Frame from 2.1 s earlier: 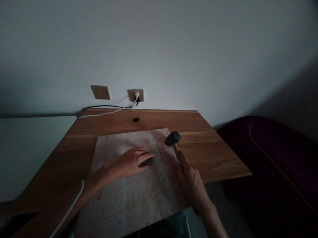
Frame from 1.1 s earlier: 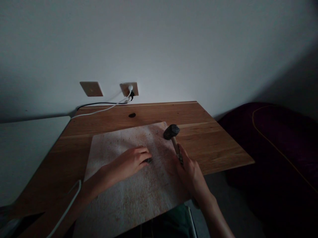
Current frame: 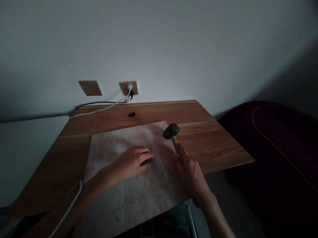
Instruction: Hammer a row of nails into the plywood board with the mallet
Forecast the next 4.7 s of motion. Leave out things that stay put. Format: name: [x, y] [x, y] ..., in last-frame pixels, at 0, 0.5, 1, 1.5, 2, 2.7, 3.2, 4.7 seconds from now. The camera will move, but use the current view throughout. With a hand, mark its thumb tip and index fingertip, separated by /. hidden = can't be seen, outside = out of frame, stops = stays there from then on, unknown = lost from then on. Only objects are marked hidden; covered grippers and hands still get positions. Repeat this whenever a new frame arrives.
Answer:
left hand: [150, 162]/[154, 161] [156, 159]/[156, 161] [150, 128]/[152, 128] [149, 131]/[151, 131] [149, 132]/[150, 133] [148, 132]/[150, 134] [148, 132]/[150, 134] [150, 134]/[151, 128]

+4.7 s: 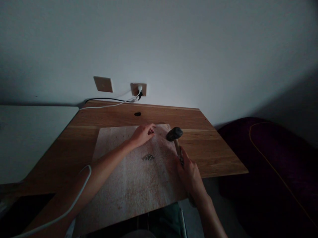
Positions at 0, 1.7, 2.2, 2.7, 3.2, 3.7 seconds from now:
black-headed mallet with wooden handle: [178, 148] hidden [165, 138] [161, 140] [166, 139] [161, 140]

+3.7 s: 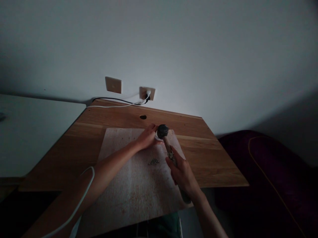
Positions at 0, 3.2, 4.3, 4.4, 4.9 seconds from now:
black-headed mallet with wooden handle: [167, 145] [181, 155] [181, 154] [181, 153] [163, 145]
small metal nail: [156, 135] [162, 138] hidden hidden hidden
left hand: [162, 143]/[163, 129] [154, 136]/[155, 137] [154, 137]/[153, 139] [153, 137]/[153, 139] [155, 143]/[155, 131]
right hand: [166, 157]/[168, 146] [178, 165]/[180, 157] [178, 164]/[180, 157] [178, 162]/[180, 154] [161, 156]/[163, 146]

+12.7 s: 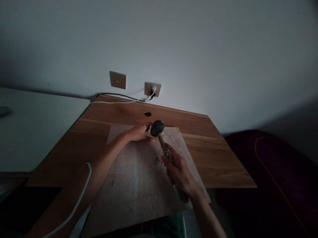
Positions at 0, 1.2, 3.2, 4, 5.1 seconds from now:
black-headed mallet with wooden handle: [163, 143] [162, 144] [173, 153] stops
left hand: [154, 141]/[157, 130] [154, 140]/[155, 131] [157, 132]/[157, 126] [153, 159]/[156, 165] [154, 150]/[158, 152]
right hand: [162, 155]/[164, 144] [162, 155]/[162, 145] [175, 168]/[174, 157] stops

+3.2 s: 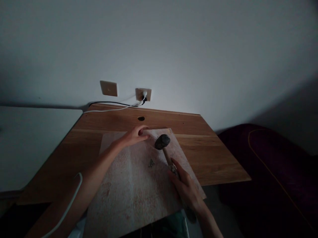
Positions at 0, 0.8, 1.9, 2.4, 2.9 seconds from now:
small metal nail: hidden hidden [149, 153] [138, 138] [136, 137]
left hand: [150, 136]/[150, 130] [147, 163]/[151, 169] [148, 154]/[152, 155] [139, 138]/[138, 138] [139, 138]/[137, 139]

